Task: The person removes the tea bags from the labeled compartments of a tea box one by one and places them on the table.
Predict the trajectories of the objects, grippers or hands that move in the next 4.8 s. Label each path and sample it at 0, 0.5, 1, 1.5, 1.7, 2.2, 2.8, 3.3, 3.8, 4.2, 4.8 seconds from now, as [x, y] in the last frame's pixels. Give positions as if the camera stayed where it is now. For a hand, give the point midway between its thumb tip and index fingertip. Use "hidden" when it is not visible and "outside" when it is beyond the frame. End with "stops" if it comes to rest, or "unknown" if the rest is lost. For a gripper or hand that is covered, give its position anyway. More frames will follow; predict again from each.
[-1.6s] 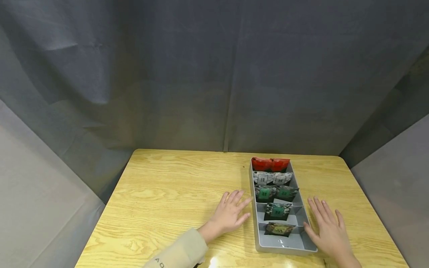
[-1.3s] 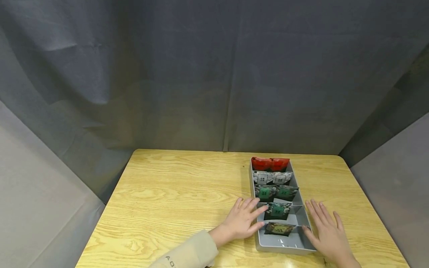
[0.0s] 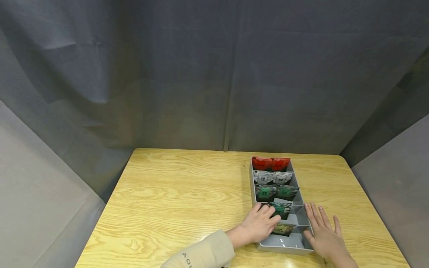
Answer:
black tea bag with yellow label: [282, 229] [282, 229] [283, 224] [270, 198] [261, 189] [237, 179] [230, 185] [230, 188] [231, 193] stops
left hand: [280, 219] [280, 221] [280, 216] [265, 193] [257, 184] [238, 175] [231, 178] [231, 179] [231, 183] stops

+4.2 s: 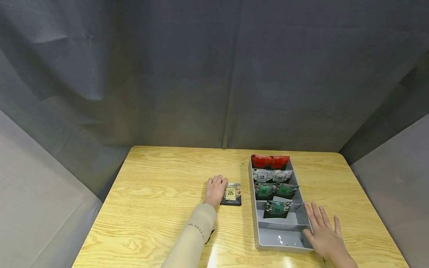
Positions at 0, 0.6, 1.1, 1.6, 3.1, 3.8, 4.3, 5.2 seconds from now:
black tea bag with teal label: [277, 209] [277, 209] [277, 209] [277, 209] [281, 210] [281, 211] [284, 212] [256, 187]
left hand: [230, 183] [232, 183] [244, 176] [265, 185] [284, 204] [285, 206] [285, 205] [258, 177]

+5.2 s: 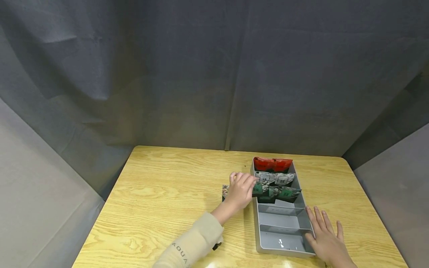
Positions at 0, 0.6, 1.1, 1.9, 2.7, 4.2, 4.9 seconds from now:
black tea bag with teal label: [258, 189] [225, 186] [210, 193] stops
left hand: [261, 180] [229, 176] [217, 181] [219, 182] [218, 181] [274, 186] [272, 188]

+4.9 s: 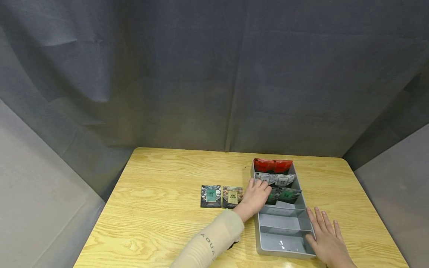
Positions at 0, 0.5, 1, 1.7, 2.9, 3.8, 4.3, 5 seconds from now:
black tea bag with green label: [273, 196] [273, 196] [270, 188] [242, 176] [189, 193] stops
left hand: [273, 189] [272, 190] [271, 182] [243, 168] [195, 181] [196, 184] [196, 184] [222, 173]

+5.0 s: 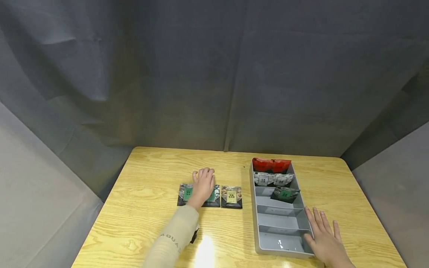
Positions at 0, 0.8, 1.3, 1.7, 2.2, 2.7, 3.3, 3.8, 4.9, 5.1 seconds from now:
black tea bag with green label: [285, 195] [285, 195] [285, 195] [290, 197] [288, 200] [286, 193] [259, 181] [227, 179] [167, 192] [167, 192]
left hand: [221, 173] [274, 181] [289, 187] [288, 190] [287, 192] [284, 185] [258, 172] [227, 170] [172, 179] [171, 180]

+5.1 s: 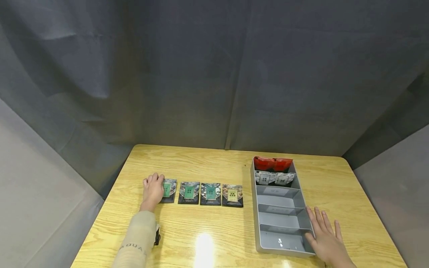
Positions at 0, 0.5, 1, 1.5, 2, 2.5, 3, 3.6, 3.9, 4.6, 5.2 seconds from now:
left hand: [171, 178] [172, 179] [173, 180] [174, 180] [186, 172] [219, 166] [251, 168] [268, 172] stops

